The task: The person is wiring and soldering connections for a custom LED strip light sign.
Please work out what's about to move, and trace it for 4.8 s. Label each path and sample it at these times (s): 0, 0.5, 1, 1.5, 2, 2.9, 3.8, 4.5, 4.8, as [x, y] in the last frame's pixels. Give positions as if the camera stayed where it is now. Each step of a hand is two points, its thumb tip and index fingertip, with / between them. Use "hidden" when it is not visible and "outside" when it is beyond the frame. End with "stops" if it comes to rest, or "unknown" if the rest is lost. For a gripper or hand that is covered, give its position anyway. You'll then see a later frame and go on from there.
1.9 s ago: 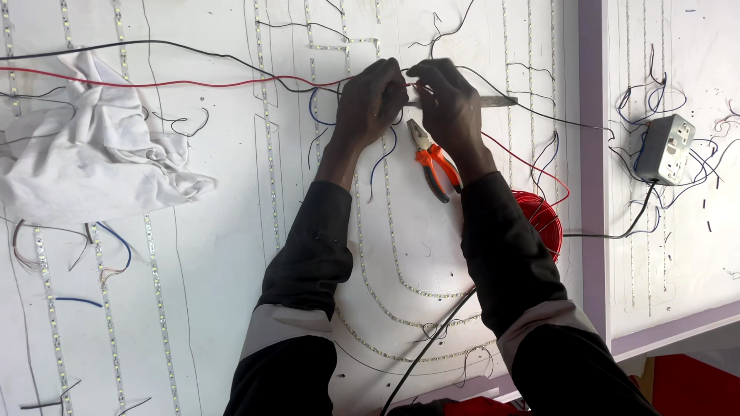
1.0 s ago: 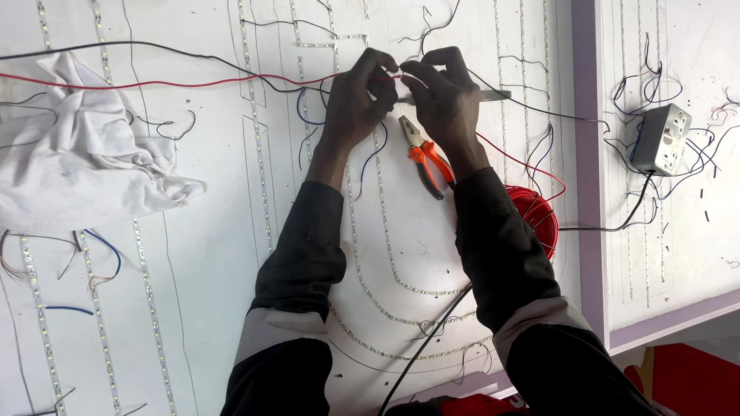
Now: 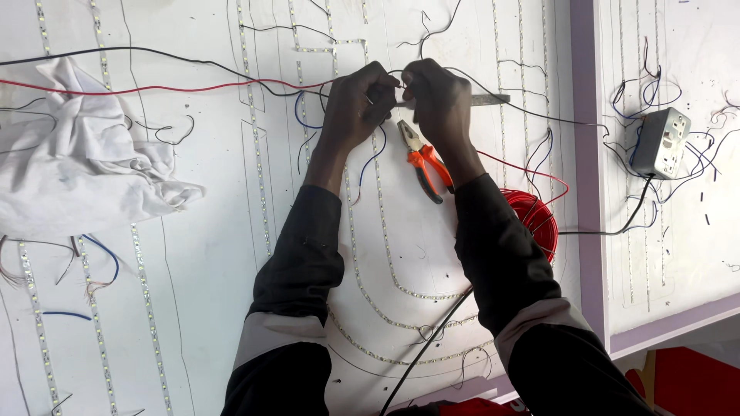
right hand: [412, 78]/[404, 85] [407, 80]/[400, 85] [408, 89]/[399, 75] [409, 68]/[402, 86] [400, 88]/[399, 95] [421, 72]/[412, 75] [403, 83]/[401, 89] [408, 75]/[405, 79] [414, 107]/[408, 111]

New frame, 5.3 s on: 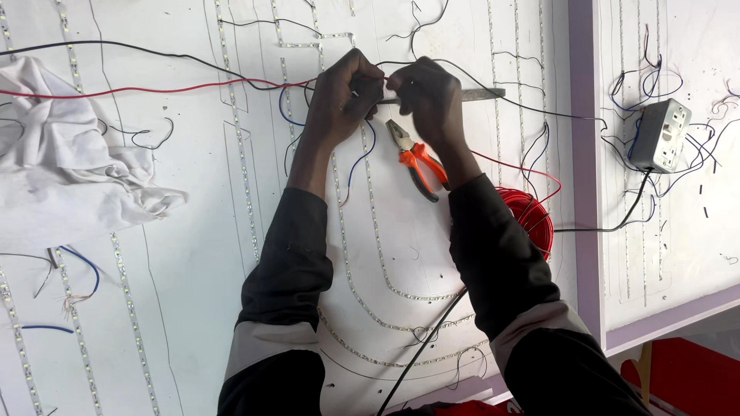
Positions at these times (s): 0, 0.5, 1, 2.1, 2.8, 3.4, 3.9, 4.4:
red wire: [385, 79] [389, 79] [385, 83] [387, 75] [388, 77] [386, 67] [376, 80] [372, 103]
left hand: [380, 84]/[375, 83] [379, 88]/[380, 86] [385, 86]/[381, 88] [376, 84]/[375, 85] [381, 83]/[376, 85] [365, 70]/[373, 66] [356, 62]/[359, 49] [371, 75]/[370, 83]
right hand: [404, 91]/[390, 94] [399, 88]/[391, 75] [393, 95]/[390, 96] [391, 87]/[407, 66] [398, 76]/[392, 81] [401, 75]/[401, 76] [393, 110]/[379, 119] [388, 143]/[404, 132]

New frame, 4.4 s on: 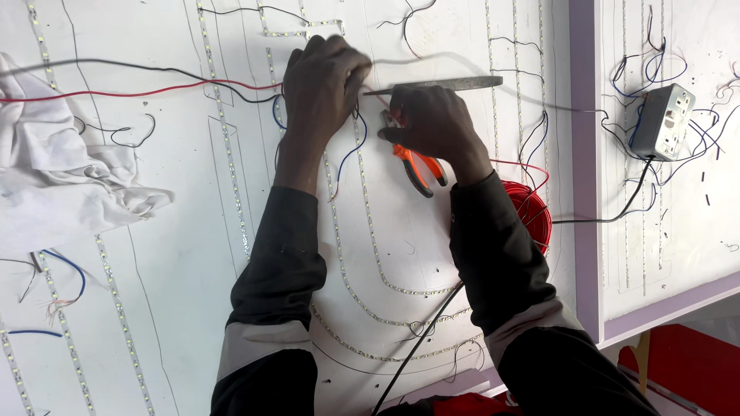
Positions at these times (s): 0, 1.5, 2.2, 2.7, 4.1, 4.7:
orange-handled pliers: [413, 159] [377, 93] [386, 78] [380, 70] [402, 89] [376, 122]
thin black wire: [493, 76] [486, 76] [485, 79] [487, 80] [473, 90] [482, 92]
left hand: [364, 63]/[364, 72] [340, 57]/[350, 35] [336, 50]/[343, 44] [352, 64]/[350, 43] [368, 54]/[348, 84] [359, 60]/[373, 65]
right hand: [385, 135]/[400, 122] [385, 104]/[386, 123] [390, 90]/[396, 110] [380, 83]/[409, 104] [404, 74]/[442, 113] [362, 144]/[351, 125]

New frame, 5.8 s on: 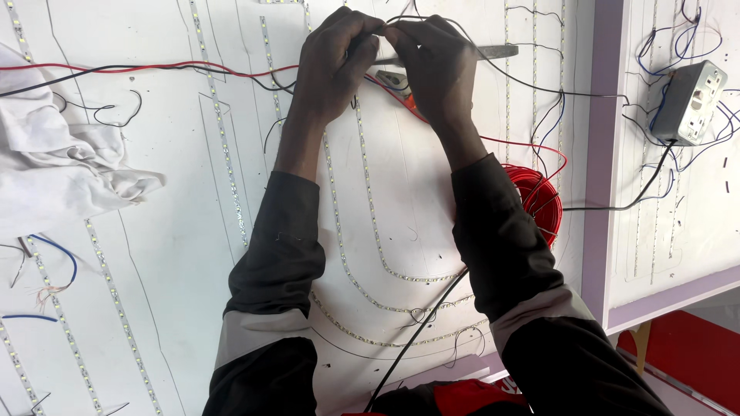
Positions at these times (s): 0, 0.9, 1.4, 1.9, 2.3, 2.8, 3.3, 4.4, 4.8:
thin black wire: [497, 68] [494, 110] [499, 112] [497, 102] [498, 100] [499, 119] [491, 116] [490, 104] [496, 97]
left hand: [370, 43]/[389, 36] [402, 56]/[389, 50] [391, 51]/[391, 46] [385, 56]/[381, 61] [376, 52]/[369, 55] [373, 55]/[376, 59] [375, 51]/[377, 53] [372, 49]/[372, 53] [369, 42]/[371, 35]
right hand: [390, 29]/[388, 36] [382, 43]/[396, 45] [394, 27]/[401, 31] [401, 25]/[436, 50] [394, 40]/[409, 24] [399, 63]/[391, 65] [405, 25]/[405, 39] [399, 32]/[396, 41] [397, 33]/[415, 15]

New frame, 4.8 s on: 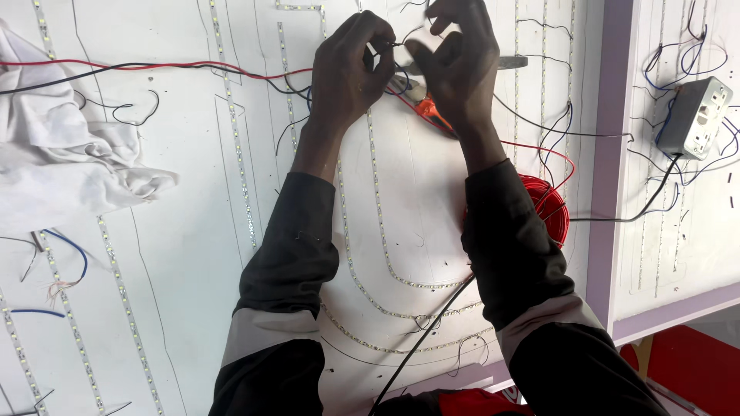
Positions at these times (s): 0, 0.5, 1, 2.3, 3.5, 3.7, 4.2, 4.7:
thin black wire: [506, 107] [516, 132] [501, 120] [499, 111] [499, 127] [500, 133] [500, 116] [501, 114]
left hand: [383, 51]/[386, 44] [389, 48]/[391, 56] [387, 51]/[390, 56] [384, 50]/[385, 56] [382, 55]/[396, 59] [386, 60]/[385, 67] [382, 48]/[382, 51] [382, 51]/[387, 53]
right hand: [411, 43]/[430, 25] [411, 61]/[431, 77] [418, 49]/[413, 62] [414, 44]/[408, 52] [409, 50]/[413, 68] [414, 46]/[420, 71] [414, 44]/[402, 49] [410, 53]/[404, 46]

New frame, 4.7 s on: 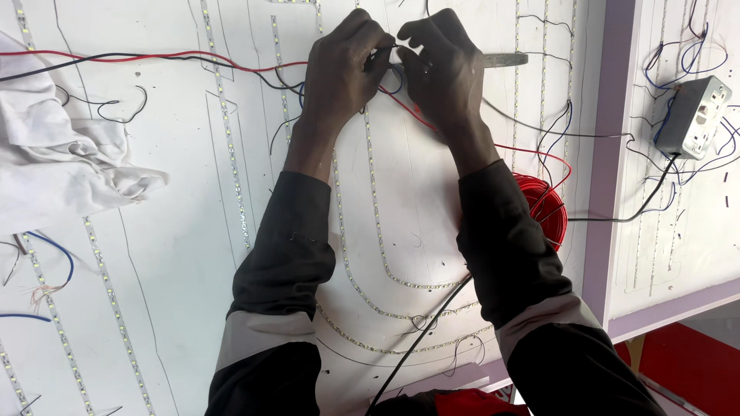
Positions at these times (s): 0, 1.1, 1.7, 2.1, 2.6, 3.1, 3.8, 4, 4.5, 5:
orange-handled pliers: [422, 107] [422, 107] [422, 107] [433, 106] [455, 83] [639, 158] [633, 220] [634, 219] [645, 223] [619, 247]
red wire: [388, 94] [388, 94] [388, 94] [388, 94] [388, 94] [388, 94] [388, 94] [431, 115] [502, 114] [501, 133]
thin black wire: [502, 113] [504, 123] [502, 114] [439, 66] [427, 48] [505, 92] [531, 120] [534, 121] [559, 133] [562, 119]
left hand: [380, 47]/[386, 49] [383, 46]/[387, 52] [380, 46]/[384, 50] [373, 41]/[394, 21] [383, 36]/[390, 27] [347, 73]/[395, 40] [407, 98]/[431, 77] [453, 85]/[448, 87] [527, 116]/[535, 100] [556, 126]/[550, 121]
right hand: [409, 49]/[403, 42] [406, 60]/[413, 78] [410, 48]/[413, 68] [437, 93]/[452, 104] [454, 105]/[455, 89] [609, 170]/[622, 168] [614, 224]/[619, 242] [614, 223]/[621, 237] [622, 230]/[630, 237] [574, 279]/[600, 259]

